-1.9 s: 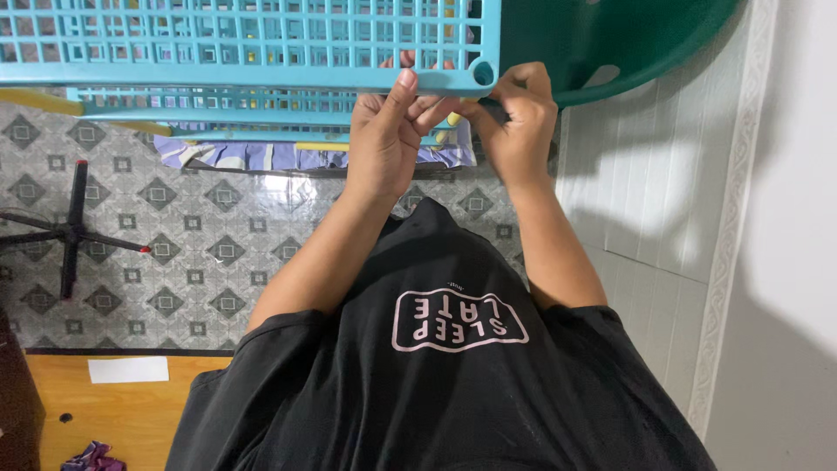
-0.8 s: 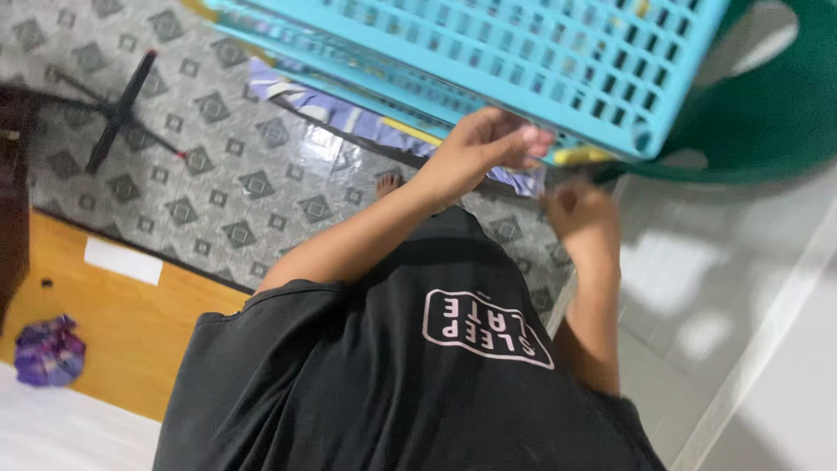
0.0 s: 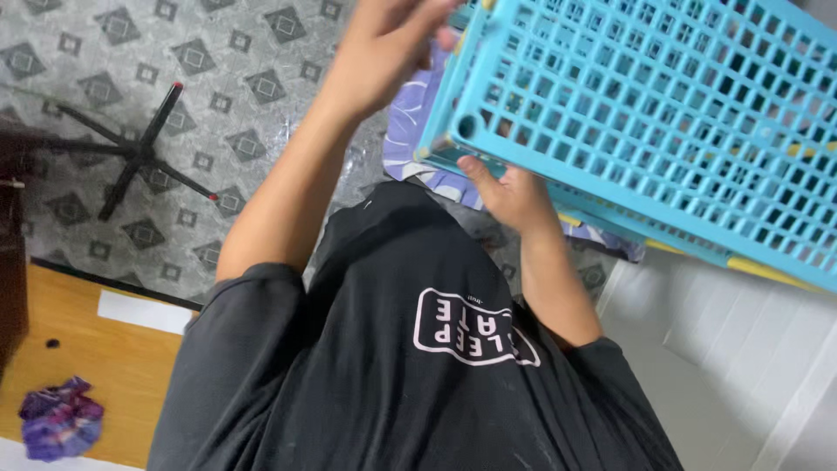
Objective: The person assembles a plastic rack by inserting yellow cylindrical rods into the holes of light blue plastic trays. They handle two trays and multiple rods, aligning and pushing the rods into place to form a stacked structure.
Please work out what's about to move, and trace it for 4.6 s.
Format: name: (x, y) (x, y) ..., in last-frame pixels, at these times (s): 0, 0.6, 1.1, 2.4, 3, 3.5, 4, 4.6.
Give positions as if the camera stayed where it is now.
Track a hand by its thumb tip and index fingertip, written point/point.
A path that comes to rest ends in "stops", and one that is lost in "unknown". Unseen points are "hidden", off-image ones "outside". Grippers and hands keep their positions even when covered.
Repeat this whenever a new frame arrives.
light blue plastic lattice tray: (660, 118) (638, 106) (645, 89) (619, 72) (616, 94) (633, 88) (653, 65) (653, 65)
left hand: (439, 2)/(453, 15) (507, 23)/(505, 41) unknown
right hand: (462, 150)/(472, 113) (437, 147)/(446, 132) (435, 121)/(449, 112) (515, 132)/(464, 135) (510, 128)/(455, 135) (512, 144)/(461, 141) (488, 194)/(477, 191) (465, 196)/(476, 184)

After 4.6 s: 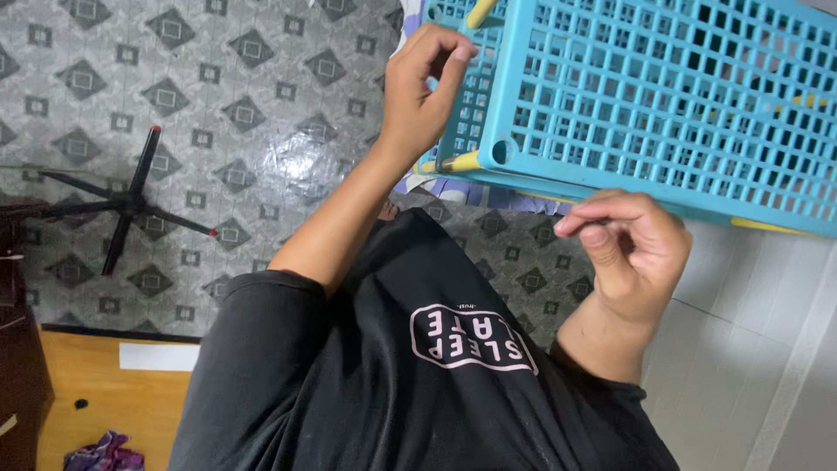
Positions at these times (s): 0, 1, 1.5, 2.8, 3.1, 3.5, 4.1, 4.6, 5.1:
light blue plastic lattice tray: (680, 98) (669, 133) (649, 126) (670, 117) (689, 124) (681, 133) (601, 134) (526, 52) (526, 52)
left hand: (462, 47)/(466, 50) (529, 20)/(524, 6) (533, 19)/(517, 25) (545, 35)/(521, 42) (544, 31)/(514, 37) (538, 28)/(527, 34) (393, 46)/(392, 20) (452, 199)/(453, 198) (611, 268)/(619, 263)
right hand: (583, 225)/(581, 211) (487, 56)/outside (490, 48)/outside (502, 31)/outside (506, 31)/outside (492, 43)/outside (618, 173)/(663, 158) (589, 293)/(609, 289) (639, 303)/(653, 297)

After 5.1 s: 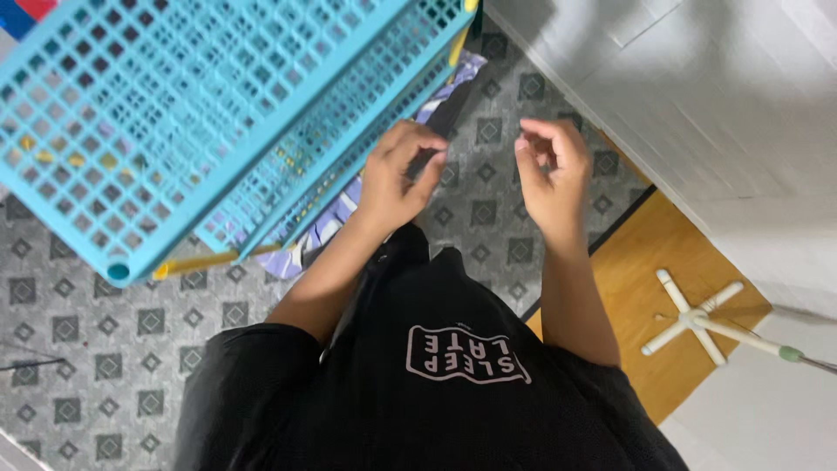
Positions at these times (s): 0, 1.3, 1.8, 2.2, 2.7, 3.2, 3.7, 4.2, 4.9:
light blue plastic lattice tray: (196, 92) hidden outside (387, 47) (452, 23) (487, 44) (489, 34) (485, 48) (455, 49)
right hand: (519, 139)/(523, 122) outside outside outside outside outside outside outside outside

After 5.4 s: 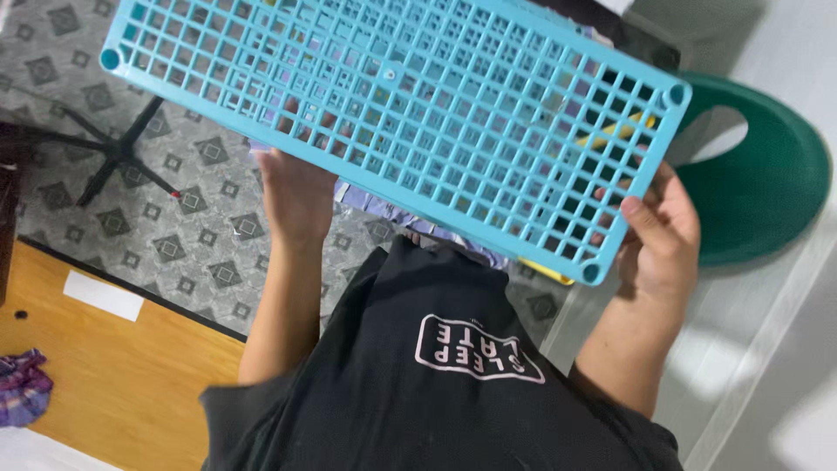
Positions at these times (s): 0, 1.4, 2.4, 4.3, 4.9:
light blue plastic lattice tray: (390, 111) (379, 129) (417, 23) hidden outside
left hand: (260, 153)/(290, 116) (240, 144)/(267, 93) (382, 112)/(429, 111) unknown
right hand: (633, 198)/(635, 157) (641, 213)/(637, 148) (480, 251)/(489, 224) (657, 78)/(692, 66) outside

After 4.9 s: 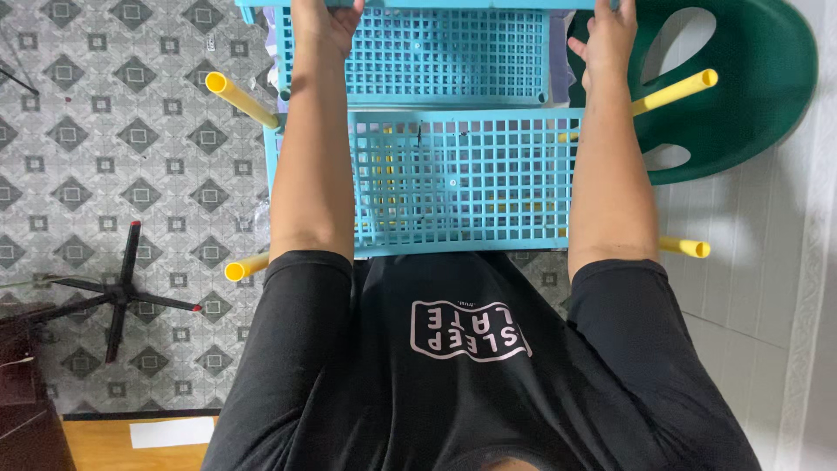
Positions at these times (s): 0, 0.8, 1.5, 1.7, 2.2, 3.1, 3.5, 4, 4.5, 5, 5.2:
light blue plastic lattice tray: (425, 4) (422, 37) (425, 53) (425, 50) (425, 41) (393, 80) stops
yellow cylindrical rod: (680, 246) (680, 246) (680, 246) (680, 246) (680, 246) (680, 246) (680, 246) (680, 246) (680, 246) (656, 225) (651, 229)
right hand: outside (574, 38)/(572, 38) (545, 73)/(558, 75) (540, 76)/(548, 78) (538, 102)/(537, 79) (549, 49)/(556, 33) (454, 167)/(478, 125) (462, 171)/(484, 135) (563, 256)/(569, 264) (599, 227)/(616, 224) (599, 232)/(609, 226)

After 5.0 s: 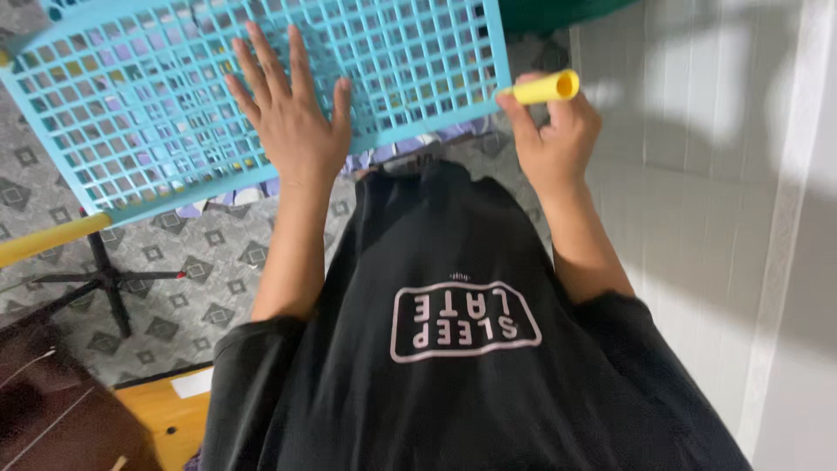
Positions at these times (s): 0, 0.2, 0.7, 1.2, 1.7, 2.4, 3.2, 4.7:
yellow cylindrical rod: (539, 90) (536, 97) (537, 107) (533, 119) (540, 122) (531, 131) (531, 128) (526, 71)
left hand: (345, 82)/(290, 30) (344, 84)/(292, 33) (342, 83)/(293, 33) (340, 86)/(294, 36) (345, 84)/(299, 31) (340, 75)/(289, 18) (338, 81)/(290, 25) (521, 97)/(528, 58)
right hand: (498, 98)/(521, 88) (500, 105)/(515, 92) (494, 116)/(511, 104) (500, 127)/(523, 106) (509, 109)/(541, 132) (534, 63)/(542, 111) (518, 79)/(514, 114) (484, 87)/(501, 51)

